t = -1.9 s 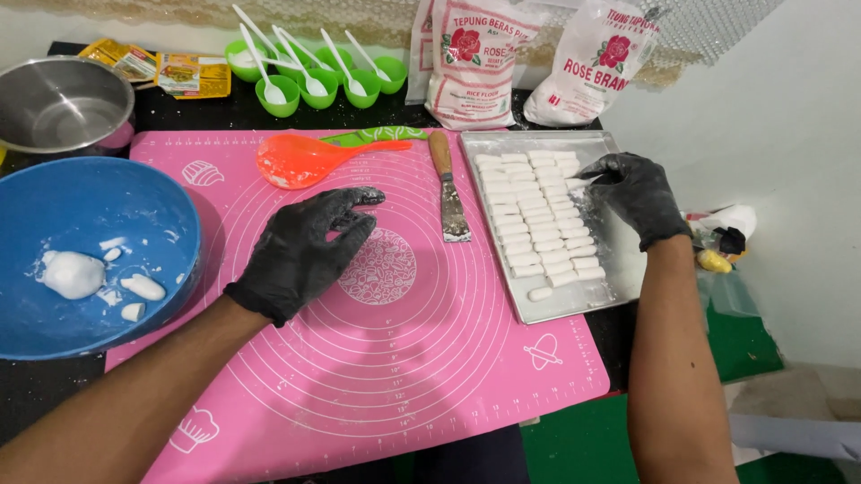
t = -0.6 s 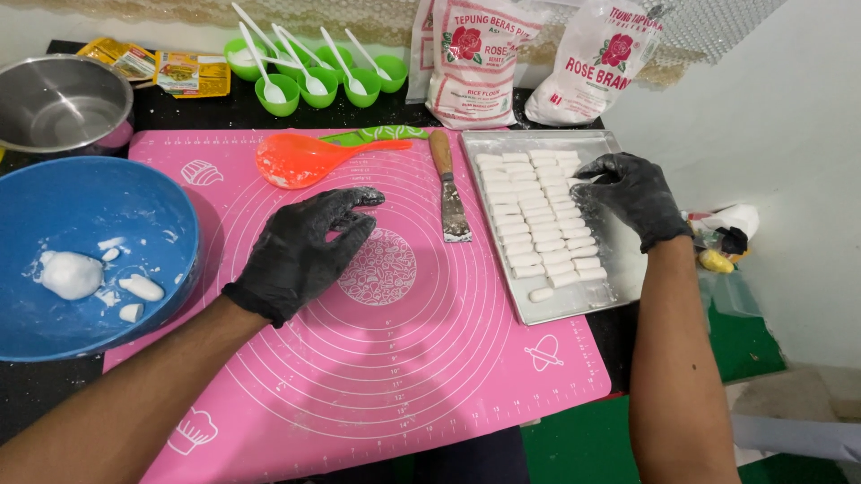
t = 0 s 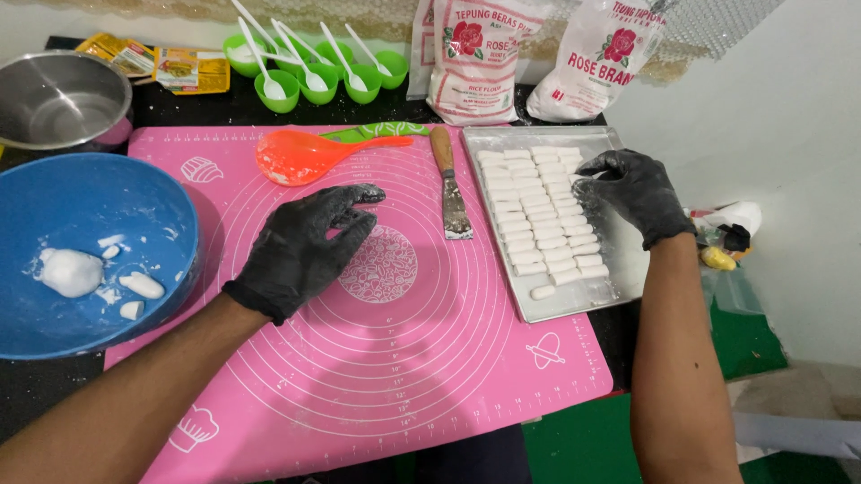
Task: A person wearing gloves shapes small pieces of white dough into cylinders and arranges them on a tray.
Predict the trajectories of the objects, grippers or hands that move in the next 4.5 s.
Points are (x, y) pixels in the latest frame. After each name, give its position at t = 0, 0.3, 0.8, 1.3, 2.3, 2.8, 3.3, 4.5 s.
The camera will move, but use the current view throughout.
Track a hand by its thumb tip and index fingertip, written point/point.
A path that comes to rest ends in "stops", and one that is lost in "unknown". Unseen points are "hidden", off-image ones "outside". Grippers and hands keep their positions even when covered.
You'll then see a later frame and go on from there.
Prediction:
left hand: (379, 221)/(379, 195) (378, 221)/(377, 195) (377, 211)/(362, 172) (361, 190)/(281, 123) (370, 187)/(292, 118) (371, 186)/(294, 115) (367, 185)/(290, 115) (378, 232)/(369, 208)

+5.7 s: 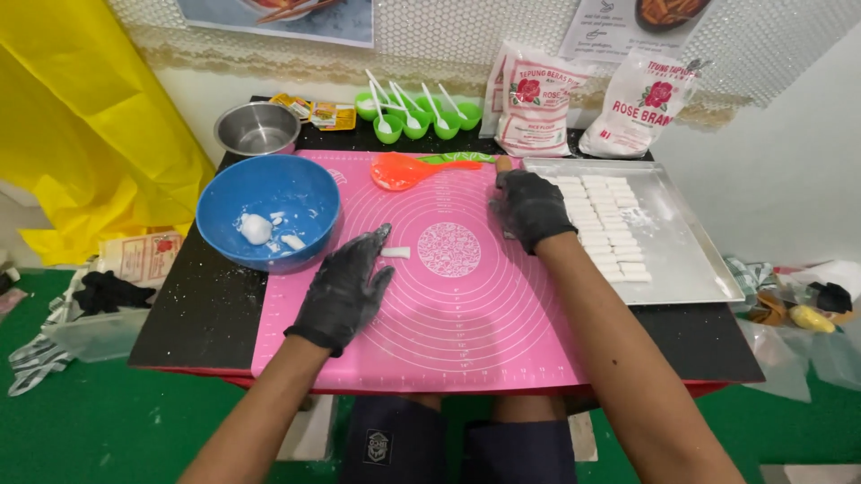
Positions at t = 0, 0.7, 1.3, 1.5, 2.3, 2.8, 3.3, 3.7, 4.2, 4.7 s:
metal scraper with wooden handle: (507, 192) (511, 194) (496, 208) (494, 204) (452, 177) (449, 188) (449, 185) (448, 186) (447, 187) (455, 184)
white dough cylinder: (394, 251) (394, 251) (402, 251) (405, 250) (420, 245) stops
left hand: (395, 264)/(385, 234) (388, 260)/(380, 238) (417, 262)/(394, 240) (410, 261)/(397, 238) (429, 249)/(425, 232) stops
right hand: (490, 201)/(494, 185) (508, 200)/(518, 186) (490, 216)/(491, 206) (485, 216)/(485, 208) (446, 203)/(463, 189) (440, 220)/(447, 209) (441, 215)/(446, 206) (440, 216)/(443, 208) (438, 218)/(442, 209) (441, 213)/(446, 202)

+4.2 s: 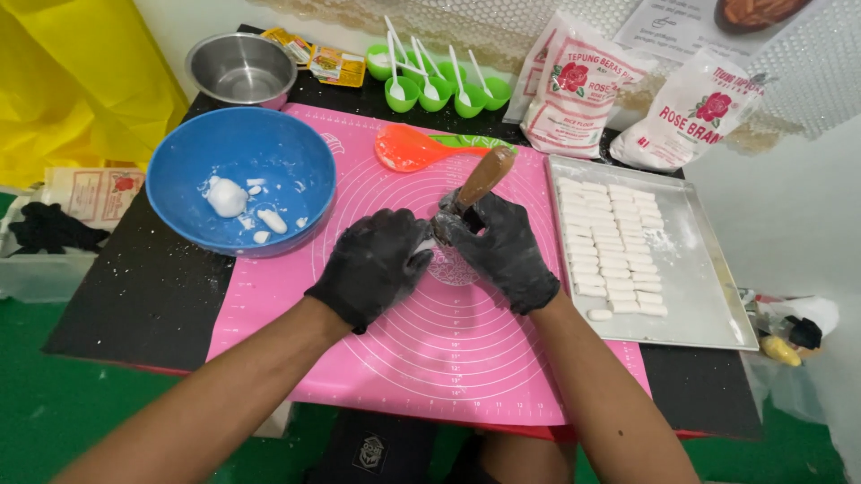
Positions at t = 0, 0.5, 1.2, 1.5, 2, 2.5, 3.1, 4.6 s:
metal scraper with wooden handle: (468, 195) (472, 191) (488, 179) (488, 177) (488, 182) (469, 192) (459, 201) (471, 195)
white dough cylinder: (422, 246) (421, 246) (437, 263) (435, 259) (439, 256) (437, 260) (437, 270) (414, 221)
left hand: (429, 254)/(422, 238) (426, 256)/(421, 234) (439, 265)/(440, 252) (430, 259)/(437, 239) (433, 269)/(426, 250) (436, 265)/(429, 246) (443, 279)/(432, 249) (426, 220)/(418, 201)
right hand: (445, 220)/(451, 210) (449, 214)/(456, 202) (464, 195)/(476, 184) (466, 194)/(473, 176) (470, 195)/(476, 190) (451, 211)/(455, 207) (441, 220)/(444, 209) (466, 205)/(467, 206)

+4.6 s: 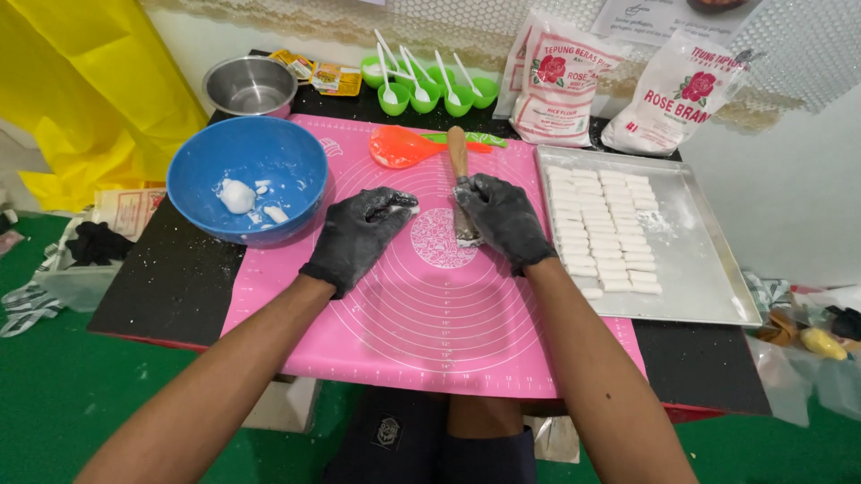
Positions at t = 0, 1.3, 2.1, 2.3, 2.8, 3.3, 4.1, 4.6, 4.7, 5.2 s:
white dough cylinder: (406, 210) (409, 206) (423, 209) (425, 210) stops
left hand: (416, 208)/(410, 192) (419, 216)/(407, 174) (423, 218)/(419, 181) (423, 220)/(420, 183) (419, 221)/(416, 183) (418, 220)/(414, 179) (418, 213)/(412, 181) (416, 200)/(419, 184) stops
right hand: (458, 195)/(461, 197) (427, 215)/(425, 197) (429, 216)/(428, 198) (425, 226)/(425, 199) (425, 224)/(425, 200) (422, 225)/(423, 200) (414, 227)/(417, 198) stops

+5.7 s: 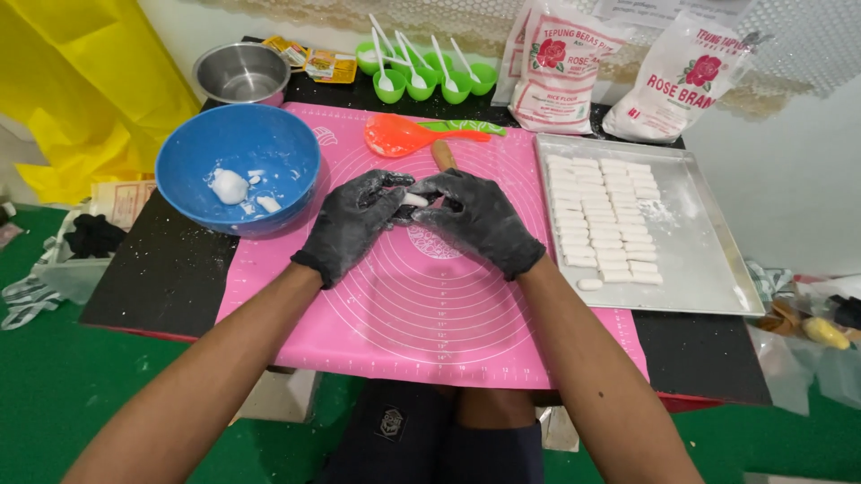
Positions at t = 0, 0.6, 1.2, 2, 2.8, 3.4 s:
left hand: (406, 190)/(408, 178) (412, 206)/(408, 183) (412, 215)/(409, 176) (411, 204)/(414, 176) (424, 211)/(423, 184) (407, 200)/(415, 179)
right hand: (414, 220)/(415, 192) (421, 209)/(423, 184) (421, 203)/(423, 180) (414, 221)/(416, 191) (410, 225)/(411, 195) (417, 219)/(413, 191)

